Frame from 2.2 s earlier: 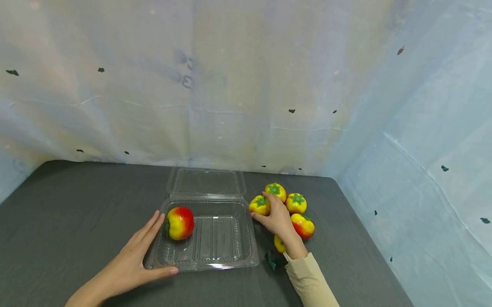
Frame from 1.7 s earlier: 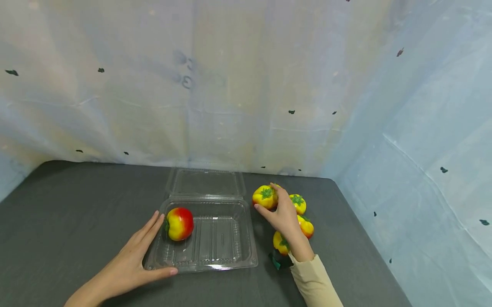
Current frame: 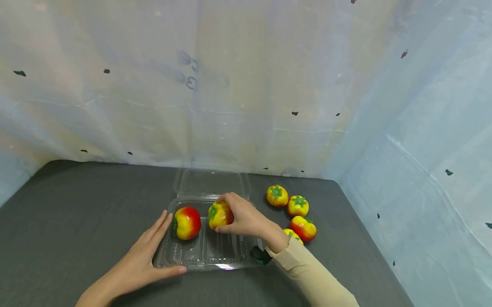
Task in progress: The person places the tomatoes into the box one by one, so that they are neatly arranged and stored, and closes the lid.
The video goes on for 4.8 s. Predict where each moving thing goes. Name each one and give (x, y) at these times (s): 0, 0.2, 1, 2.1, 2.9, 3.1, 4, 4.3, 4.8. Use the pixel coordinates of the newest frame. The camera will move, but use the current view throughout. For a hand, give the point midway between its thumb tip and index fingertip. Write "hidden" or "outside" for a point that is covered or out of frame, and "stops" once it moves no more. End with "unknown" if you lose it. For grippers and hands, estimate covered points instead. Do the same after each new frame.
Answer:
yellow-red tomato: (221, 216) (218, 218) (212, 222) stops
right hand: (212, 217) (208, 221) (199, 227) (218, 215) (244, 206) (254, 208) (273, 222) (273, 228) (275, 238)

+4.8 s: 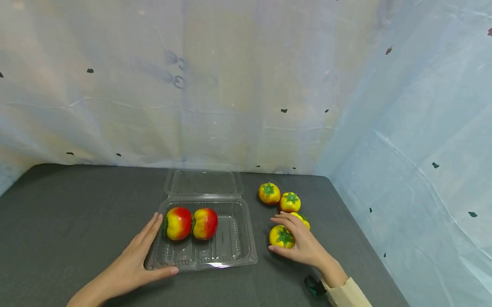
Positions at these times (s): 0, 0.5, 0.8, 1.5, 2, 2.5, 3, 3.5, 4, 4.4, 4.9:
yellow-red tomato: (282, 238) (285, 239) (285, 239) (277, 235) (270, 227) (264, 215) (253, 211) (245, 212) (239, 214) (236, 215) (232, 218)
right hand: (267, 235) (272, 239) (273, 239) (265, 236) (259, 228) (253, 216) (243, 211) (234, 215) (227, 215) (227, 218) (220, 223)

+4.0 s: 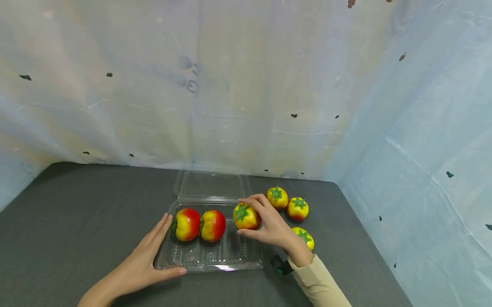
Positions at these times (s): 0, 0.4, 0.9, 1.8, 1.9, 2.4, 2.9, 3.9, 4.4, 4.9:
yellow-red tomato: (247, 217) (244, 218) (240, 221) stops
right hand: (235, 218) (235, 220) (227, 225) (229, 227) (229, 227) (229, 229) (238, 226) (266, 225) (276, 229) (285, 233)

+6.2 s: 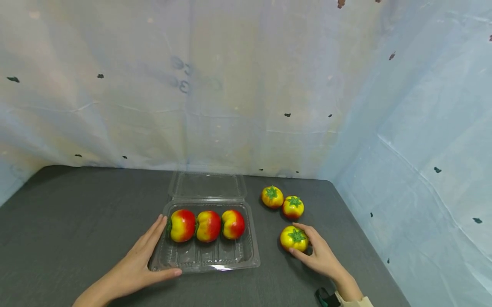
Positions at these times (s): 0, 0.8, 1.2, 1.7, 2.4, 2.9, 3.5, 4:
yellow-red tomato: (294, 240) (282, 228) (273, 224) (265, 225) (248, 229) (241, 236) (238, 243) (237, 244)
right hand: (288, 237) (277, 229) (269, 224) (259, 225) (244, 231) (238, 237) (231, 244) (229, 248)

